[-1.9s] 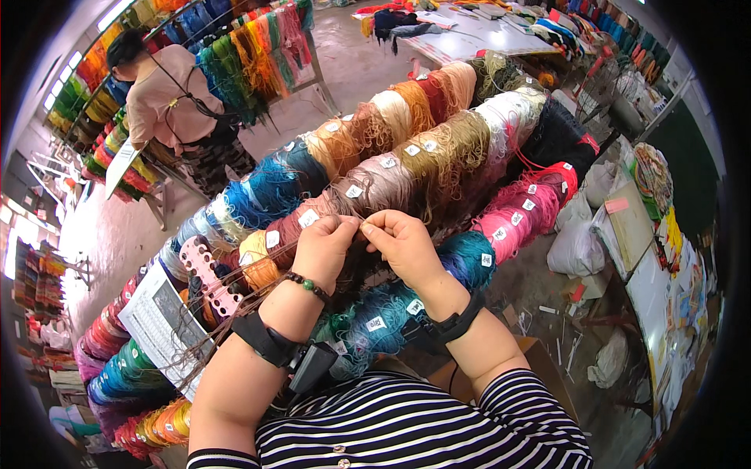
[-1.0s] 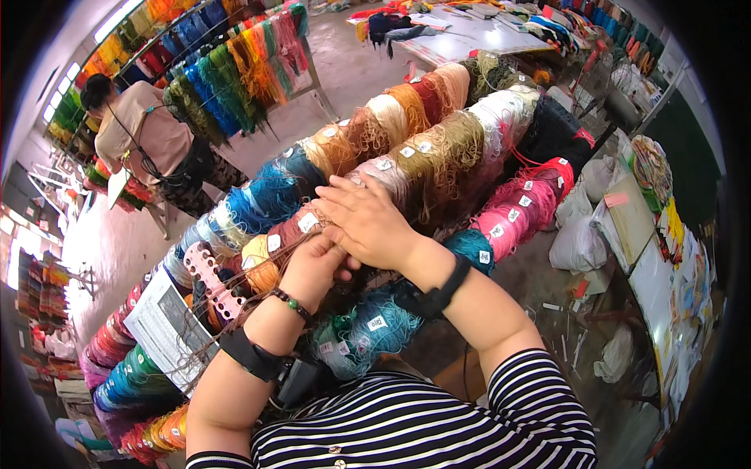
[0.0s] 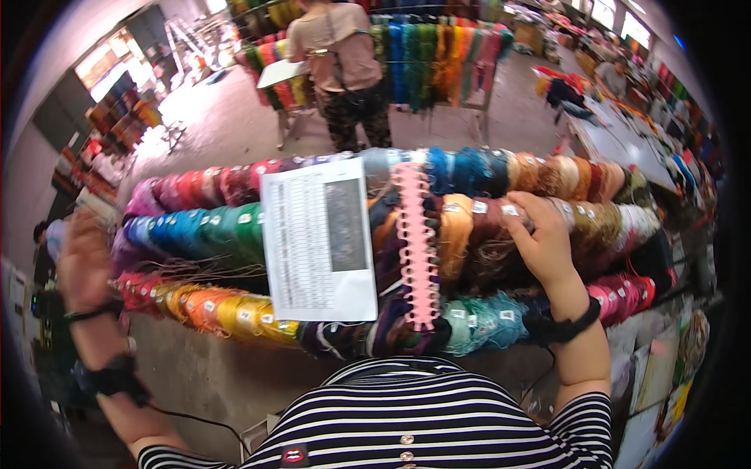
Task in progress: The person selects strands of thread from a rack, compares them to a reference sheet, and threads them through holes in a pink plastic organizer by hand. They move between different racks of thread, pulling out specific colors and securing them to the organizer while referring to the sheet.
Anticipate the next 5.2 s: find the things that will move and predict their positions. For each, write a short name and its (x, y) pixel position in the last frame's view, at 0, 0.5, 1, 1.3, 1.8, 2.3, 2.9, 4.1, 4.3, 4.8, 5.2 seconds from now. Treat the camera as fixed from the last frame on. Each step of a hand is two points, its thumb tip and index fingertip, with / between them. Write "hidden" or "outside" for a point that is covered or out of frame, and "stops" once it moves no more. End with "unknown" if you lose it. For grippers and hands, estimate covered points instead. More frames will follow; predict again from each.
dark brown thread bundle: (164, 270) (280, 239) (429, 174) (520, 174) (397, 288) (409, 257) (405, 217) (385, 218) (397, 217) (382, 211) (296, 210)
left hand: (68, 221)/(77, 205) (217, 237)/(275, 209) (256, 239)/(268, 238) (290, 246)/(307, 249) (377, 282)/(405, 272) (396, 261)/(401, 269) (389, 214)/(391, 207) (370, 218)/(364, 206) (375, 205)/(376, 192) (362, 206)/(364, 191) (194, 200)/(201, 192)
right hand: (510, 221)/(515, 196) (280, 258)/(283, 233) (626, 34)/(585, 32) unknown

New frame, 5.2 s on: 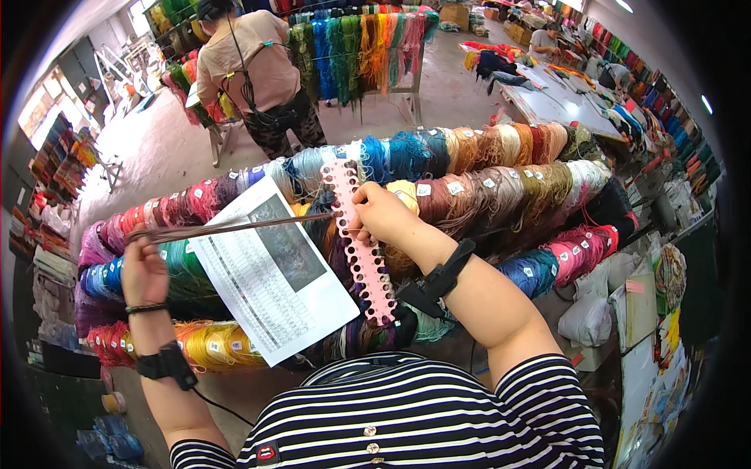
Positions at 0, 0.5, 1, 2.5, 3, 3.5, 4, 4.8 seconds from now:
printed reference sheet: (272, 270) (272, 270) (235, 284) (245, 281) (269, 274) (309, 237) stops
pink plastic thread organizer: (360, 243) (352, 242) (356, 239) (353, 241) (359, 227) stops
dark brown thread bundle: (241, 227) (266, 230) stops
left hand: (140, 237)/(145, 227) (205, 300)/(212, 300) (247, 313)/(246, 298) (248, 332)/(242, 298) (231, 328)/(226, 305) (290, 246)/(296, 229) (447, 205)/(453, 195) (478, 201)/(494, 184)
right hand: (356, 208)/(355, 204) (380, 256)/(391, 252) (381, 264)/(379, 260) (385, 265)/(392, 275) (456, 228)/(456, 221) (445, 229)/(442, 225) (507, 203)/(505, 200) (510, 192)/(512, 188)

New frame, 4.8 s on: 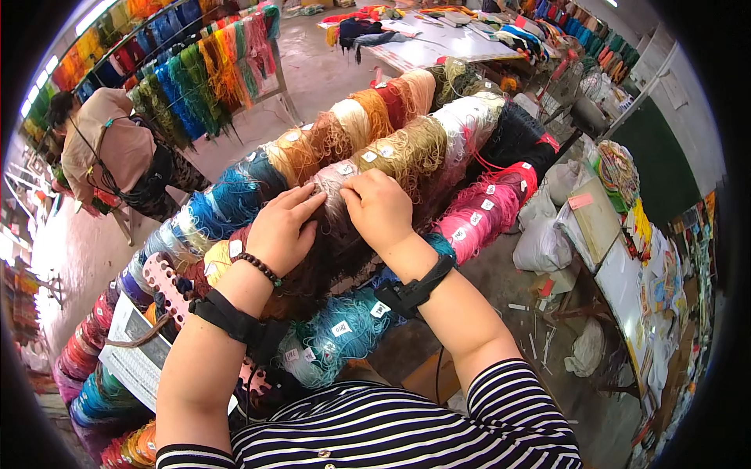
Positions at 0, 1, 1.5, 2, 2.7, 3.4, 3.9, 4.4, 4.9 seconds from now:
light taupe thread bundle: (332, 193) (339, 217) (309, 224) (312, 231) (318, 233) (334, 221) (330, 217) (186, 220) (134, 325)
left hand: (309, 223)/(322, 194) (329, 204)/(338, 207) (279, 197)/(288, 199) (281, 206)/(288, 211) (290, 209)/(296, 216) (326, 227)/(340, 216) (320, 219)/(327, 222) (57, 241)/(69, 225) unknown
right hand: (349, 192)/(351, 186) (344, 216)/(339, 222) (345, 199)/(348, 193) (347, 207)/(350, 203) (350, 200)/(352, 201) (346, 227)/(346, 223) (356, 202)/(349, 178) (314, 219)/(315, 174) (277, 221)/(276, 191)

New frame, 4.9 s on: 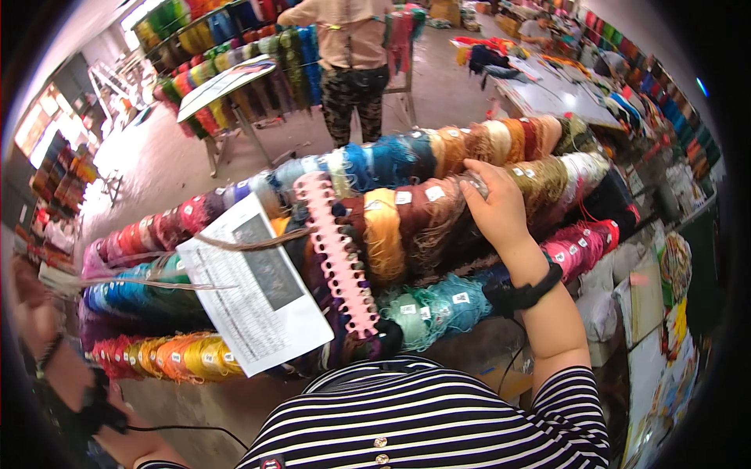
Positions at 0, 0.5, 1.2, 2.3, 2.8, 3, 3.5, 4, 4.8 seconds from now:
printed reference sheet: (252, 287) (252, 287) (252, 287) (252, 287) (252, 287) (252, 287) (252, 287) (252, 287) (280, 284)
light taupe thread bundle: (323, 211) (226, 273) (455, 243) (320, 230) (321, 235) (322, 236) (318, 232) (305, 232) (220, 252)
right hand: (464, 188)/(469, 166) (246, 281)/(250, 271) (674, 120)/(669, 116) (329, 231)/(338, 241) (337, 229)/(337, 228) (339, 229)/(336, 227) (340, 228)/(337, 226) (337, 225)/(336, 222) (365, 287)/(376, 276)

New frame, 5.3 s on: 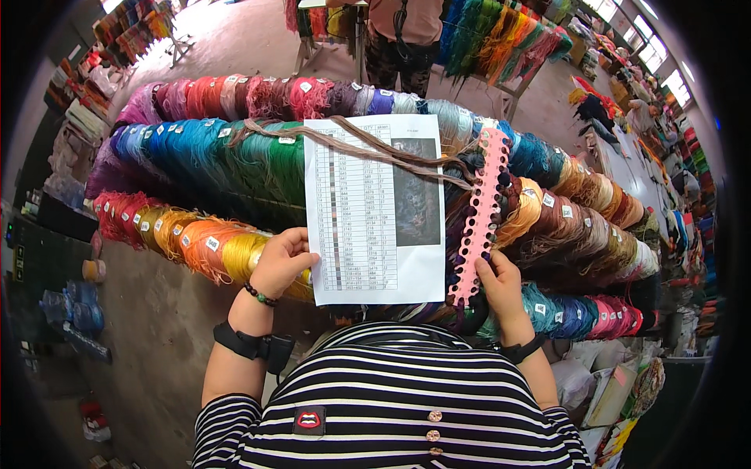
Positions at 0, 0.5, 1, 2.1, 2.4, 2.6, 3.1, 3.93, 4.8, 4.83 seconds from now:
printed reference sheet: (374, 209) (376, 211) (377, 210) (366, 199) (371, 197) (372, 200) (365, 196) (357, 192) (410, 204) (410, 204)
pink plastic thread organizer: (481, 216) (483, 217) (483, 216) (496, 225) stops
thin golden tan thread: hidden hidden hidden hidden hidden hidden hidden (607, 244) (689, 336) (685, 332)
left hand: (316, 258)/(321, 235) (322, 271)/(329, 239) (324, 269)/(327, 235) (296, 256)/(302, 223) (301, 257)/(307, 225) (303, 255)/(306, 226) (304, 253)/(303, 226) (291, 249)/(296, 223) (350, 214)/(356, 214) (372, 224)/(378, 225)
right hand: (478, 261)/(478, 258) (477, 263)/(477, 258) (477, 262)/(479, 262) (619, 253)/(620, 250) (622, 246)/(623, 242) (616, 248)/(621, 240) (624, 254)/(623, 250) (616, 248)/(614, 249) unknown

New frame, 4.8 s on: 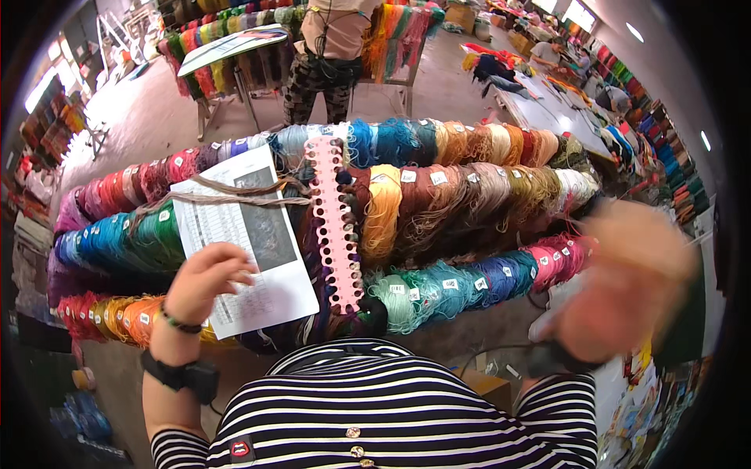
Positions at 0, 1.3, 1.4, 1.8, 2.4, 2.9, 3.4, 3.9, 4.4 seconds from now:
printed reference sheet: (244, 244) (244, 244) (244, 244) (244, 244) (244, 244) (227, 250) (222, 252) (215, 256) (217, 256)
pink plastic thread organizer: (334, 225) (333, 224) (333, 224) (330, 225) (330, 222) (342, 219) (344, 218) stops
thin golden tan thread: (627, 242) (318, 200) (317, 200) (322, 201) (218, 208) (235, 219) stops
left hand: (224, 266)/(233, 264) (312, 210)/(308, 194) (313, 211)/(308, 194) (301, 202)/(300, 184) (106, 208)/(114, 193) (216, 291)/(211, 271) (221, 296)/(221, 276) (218, 306)/(220, 278) (223, 312)/(223, 279)
right hand: (599, 261)/(593, 242) (323, 205)/(331, 215) (322, 204)/(332, 211) (332, 203)/(332, 202) (334, 206)/(335, 201) (345, 252)/(356, 235) (344, 255)/(350, 240) (347, 253)/(354, 246) (346, 253)/(359, 254)

